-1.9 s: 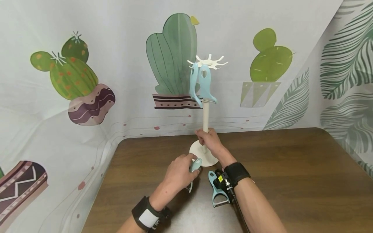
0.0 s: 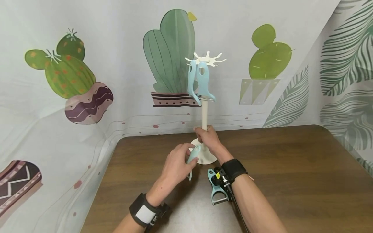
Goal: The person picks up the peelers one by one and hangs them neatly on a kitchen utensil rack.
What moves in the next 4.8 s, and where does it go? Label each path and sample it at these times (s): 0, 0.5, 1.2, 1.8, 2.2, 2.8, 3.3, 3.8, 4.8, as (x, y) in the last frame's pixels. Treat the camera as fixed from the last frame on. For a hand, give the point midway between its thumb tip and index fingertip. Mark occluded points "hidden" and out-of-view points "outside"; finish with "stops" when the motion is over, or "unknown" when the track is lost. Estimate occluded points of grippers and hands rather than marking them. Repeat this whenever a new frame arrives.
mint green peeler: (192, 159) (191, 157) (189, 151) (184, 145) (181, 136) (178, 125) (179, 120) (178, 110) (179, 90)
left hand: (193, 153) (192, 149) (189, 144) (184, 138) (180, 129) (178, 118) (177, 112) (176, 103) (178, 84)

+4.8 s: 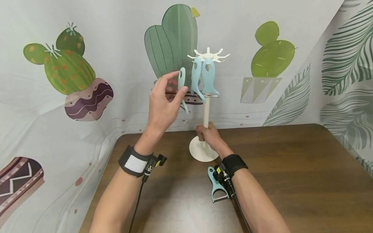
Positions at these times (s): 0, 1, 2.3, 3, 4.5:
mint green peeler: (181, 87) (185, 75) (192, 74) stops
left hand: (180, 81) (184, 68) (191, 66) (190, 70) (186, 93)

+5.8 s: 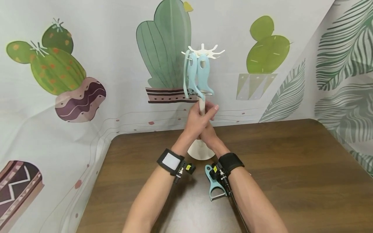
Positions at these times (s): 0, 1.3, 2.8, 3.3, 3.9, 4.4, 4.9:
left hand: (213, 108) (205, 108) stops

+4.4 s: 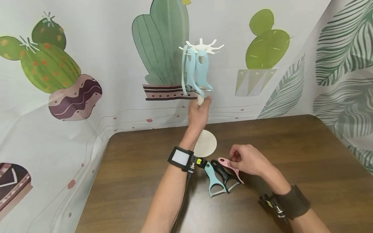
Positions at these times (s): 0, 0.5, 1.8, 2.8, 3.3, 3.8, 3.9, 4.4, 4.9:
pink peeler: (231, 167) (231, 167) (233, 160) (231, 148) (228, 143) (225, 139) (225, 139) (225, 134) (224, 127)
right hand: (228, 161) (231, 168) (231, 161) (225, 146) (222, 142) (220, 138) (220, 138) (220, 133) (220, 126)

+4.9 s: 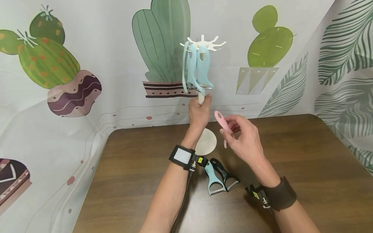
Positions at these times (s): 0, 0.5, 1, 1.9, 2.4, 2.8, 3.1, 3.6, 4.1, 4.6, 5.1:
pink peeler: (225, 126) (224, 120) (224, 113) (225, 103) (226, 96) (227, 88) (229, 81) (229, 71) (224, 67) (220, 68) (216, 67)
right hand: (221, 125) (221, 119) (221, 112) (221, 102) (222, 96) (224, 88) (226, 81) (227, 72) (221, 66) (218, 69) (217, 71)

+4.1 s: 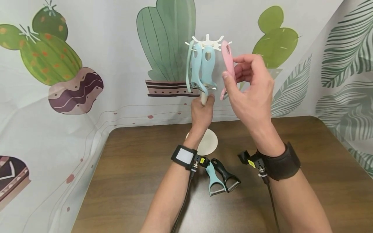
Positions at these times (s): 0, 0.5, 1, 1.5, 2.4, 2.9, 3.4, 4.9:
pink peeler: (228, 67) (224, 68) (220, 67) stops
right hand: (227, 66) (223, 69) (222, 71) (225, 82) (226, 103) (226, 115) (225, 125) (216, 157)

